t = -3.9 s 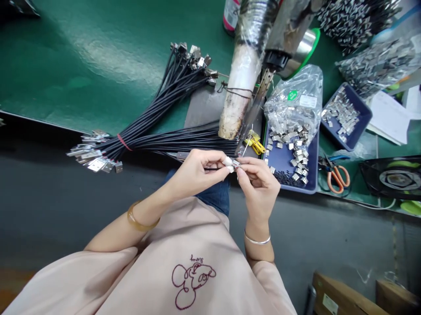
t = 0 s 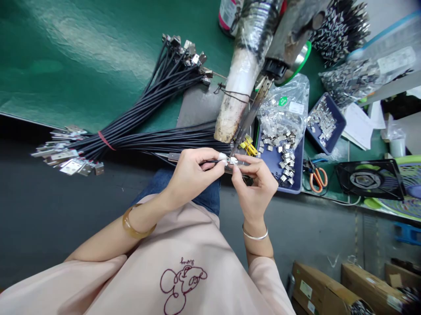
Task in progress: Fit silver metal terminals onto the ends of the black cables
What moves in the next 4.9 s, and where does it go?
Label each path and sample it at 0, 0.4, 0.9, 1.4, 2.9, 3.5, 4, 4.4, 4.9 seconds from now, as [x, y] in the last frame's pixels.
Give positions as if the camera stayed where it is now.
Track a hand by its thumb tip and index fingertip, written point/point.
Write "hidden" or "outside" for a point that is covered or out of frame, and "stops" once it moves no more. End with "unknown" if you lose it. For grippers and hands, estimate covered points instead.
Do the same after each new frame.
black cable: [209, 161] [210, 158] [210, 159] [207, 163] [199, 178] [206, 185] [205, 175] [210, 175] [210, 175]
silver metal terminal: [233, 161] [232, 158] [232, 159] [229, 164] [230, 175] [233, 188] [231, 169] stops
left hand: [226, 164]/[228, 167] [225, 160]/[227, 163] [225, 162]/[229, 167] [225, 164]/[226, 165] [222, 180]/[221, 186] [223, 192]/[224, 194] [224, 178]/[220, 182] [222, 176]/[217, 181] [221, 176]/[215, 182]
right hand: [235, 168]/[236, 172] [234, 165]/[234, 168] [234, 168]/[235, 174] [233, 168]/[234, 173] [243, 176]/[243, 176] [279, 173]/[277, 177] [283, 170]/[284, 172] [239, 172]/[231, 177] [234, 173]/[228, 182]

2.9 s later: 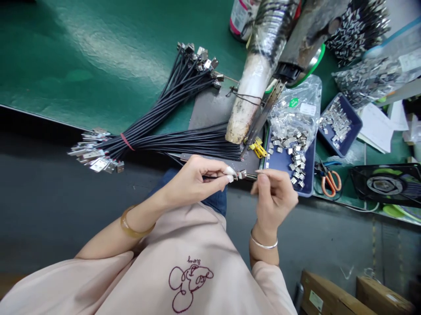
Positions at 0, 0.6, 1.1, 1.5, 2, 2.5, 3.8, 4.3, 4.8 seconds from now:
black cable: [210, 178] [217, 184] [216, 175] [221, 175] [220, 175] [216, 174] [220, 168] [219, 169] [222, 163]
silver metal terminal: [241, 175] [244, 189] [241, 169] [241, 167] [241, 167] [241, 172] [239, 168] [241, 169] [240, 161]
left hand: [232, 180]/[232, 186] [233, 191]/[234, 194] [234, 178]/[230, 182] [232, 177]/[227, 181] [231, 177]/[225, 182] [233, 172]/[231, 180] [232, 168]/[232, 173] [232, 169]/[229, 175] [236, 160]/[234, 167]
right hand: [253, 177]/[253, 177] [290, 175]/[287, 178] [294, 172]/[295, 174] [249, 172]/[240, 178] [244, 173]/[237, 182] [279, 183]/[288, 175] [248, 176]/[246, 178] [259, 182]/[263, 181] [246, 166]/[247, 170]

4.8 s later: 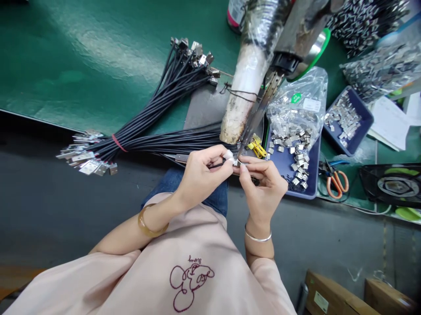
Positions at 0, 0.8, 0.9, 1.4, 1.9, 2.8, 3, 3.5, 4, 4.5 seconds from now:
black cable: [216, 164] [213, 189] [210, 188] hidden hidden hidden hidden hidden hidden hidden
black cable: hidden hidden hidden hidden [227, 179] [212, 177] [209, 179] [211, 169] [213, 166] [215, 161]
silver metal terminal: [236, 163] [232, 191] [228, 199] hidden hidden hidden hidden hidden hidden hidden
silver metal terminal: hidden hidden hidden hidden [288, 167] [235, 172] [232, 175] [238, 171] [237, 164] [237, 158]
thin solder wire: hidden hidden [291, 171] hidden hidden [252, 153] [252, 152] hidden hidden hidden
left hand: [231, 162]/[229, 169] [222, 190]/[225, 196] [219, 190]/[222, 192] [219, 156]/[221, 159] [227, 182]/[227, 188] [231, 179]/[225, 188] [230, 187]/[227, 191] [233, 174]/[232, 175] [231, 169]/[229, 172] [232, 161]/[232, 167]

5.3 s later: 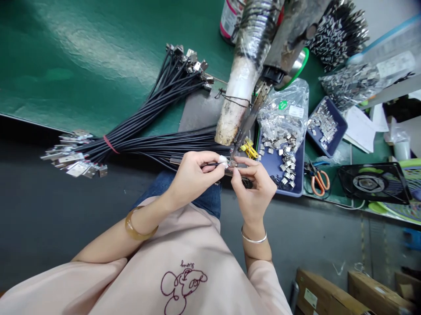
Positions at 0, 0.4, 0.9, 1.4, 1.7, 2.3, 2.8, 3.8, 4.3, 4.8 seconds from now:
black cable: [209, 164] [209, 160] [209, 164] [209, 161] [210, 164] [209, 163] [209, 168] [209, 164] [208, 171] [201, 181]
silver metal terminal: [232, 164] [232, 159] [233, 163] [233, 159] [232, 163] [232, 160] [233, 165] [231, 163] [235, 171] [223, 176]
left hand: [224, 166]/[227, 169] [224, 162]/[225, 169] [224, 165]/[225, 170] [225, 163]/[227, 168] [225, 166]/[226, 168] [224, 164]/[227, 166] [226, 168]/[226, 171] [226, 166]/[226, 170] [227, 173]/[227, 175] [221, 184]/[216, 195]
right hand: [236, 171]/[234, 173] [235, 168]/[233, 171] [235, 170]/[234, 173] [234, 167]/[233, 171] [234, 172]/[233, 176] [234, 165]/[232, 170] [233, 174]/[232, 177] [235, 170]/[233, 173] [236, 177]/[239, 181] [227, 186]/[226, 185]

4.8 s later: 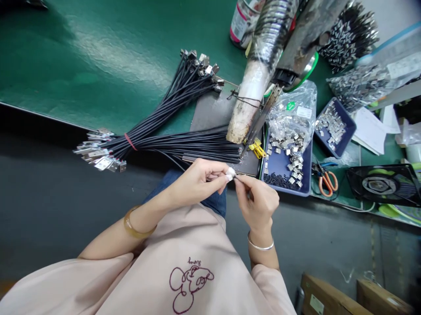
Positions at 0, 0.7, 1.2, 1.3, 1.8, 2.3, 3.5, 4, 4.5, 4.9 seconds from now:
black cable: [213, 178] [219, 184] [220, 175] [219, 175] [221, 175] [220, 178] [221, 163] [221, 175] [223, 165] [223, 164]
silver metal terminal: [234, 173] [241, 197] [241, 166] [241, 166] [241, 167] [240, 169] [239, 160] [241, 175] [240, 162] [241, 161]
thin solder wire: hidden hidden [277, 160] [280, 163] [280, 163] [280, 161] [279, 147] [294, 174] [279, 148] [281, 147]
left hand: [232, 180]/[227, 191] [237, 195]/[229, 202] [233, 176]/[231, 177] [233, 176]/[230, 177] [232, 177]/[229, 179] [232, 180]/[229, 183] [236, 161]/[233, 167] [233, 174]/[230, 180] [235, 164]/[232, 168] [235, 163]/[232, 169]
right hand: [237, 183]/[236, 181] [275, 173]/[276, 175] [252, 175]/[254, 175] [248, 173]/[248, 173] [244, 175]/[244, 174] [243, 178]/[241, 176] [245, 166]/[245, 169] [299, 190]/[310, 186] [245, 168]/[247, 170] [246, 167]/[246, 170]

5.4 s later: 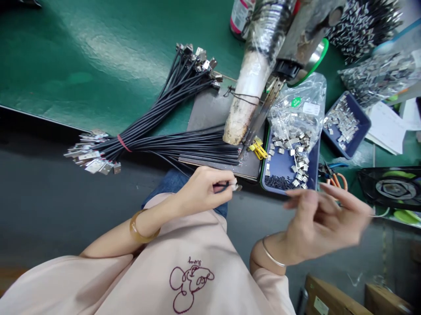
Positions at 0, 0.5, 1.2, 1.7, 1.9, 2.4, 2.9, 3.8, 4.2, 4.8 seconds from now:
black cable: hidden hidden [212, 173] [220, 183] [225, 179] [212, 173] [213, 175] [216, 168] stops
silver metal terminal: hidden hidden hidden [281, 165] [271, 169] [236, 170] [235, 172] [241, 172] [240, 168] [240, 172]
thin solder wire: [297, 164] hidden hidden hidden [285, 154] [272, 137] [269, 142] hidden hidden hidden
left hand: [229, 188]/[229, 195] [220, 160]/[221, 166] [226, 179]/[230, 177] [232, 181]/[230, 190] [229, 176]/[230, 182] [233, 176]/[227, 183] [234, 179]/[228, 184] [233, 174]/[229, 177] stops
right hand: [306, 195]/[313, 189] [272, 172]/[274, 177] [282, 173]/[284, 178] [281, 166]/[282, 172] [272, 177]/[273, 178] [240, 175]/[237, 174] [239, 179]/[235, 175] [240, 184]/[242, 185] [250, 178]/[251, 178] [254, 175]/[255, 178]

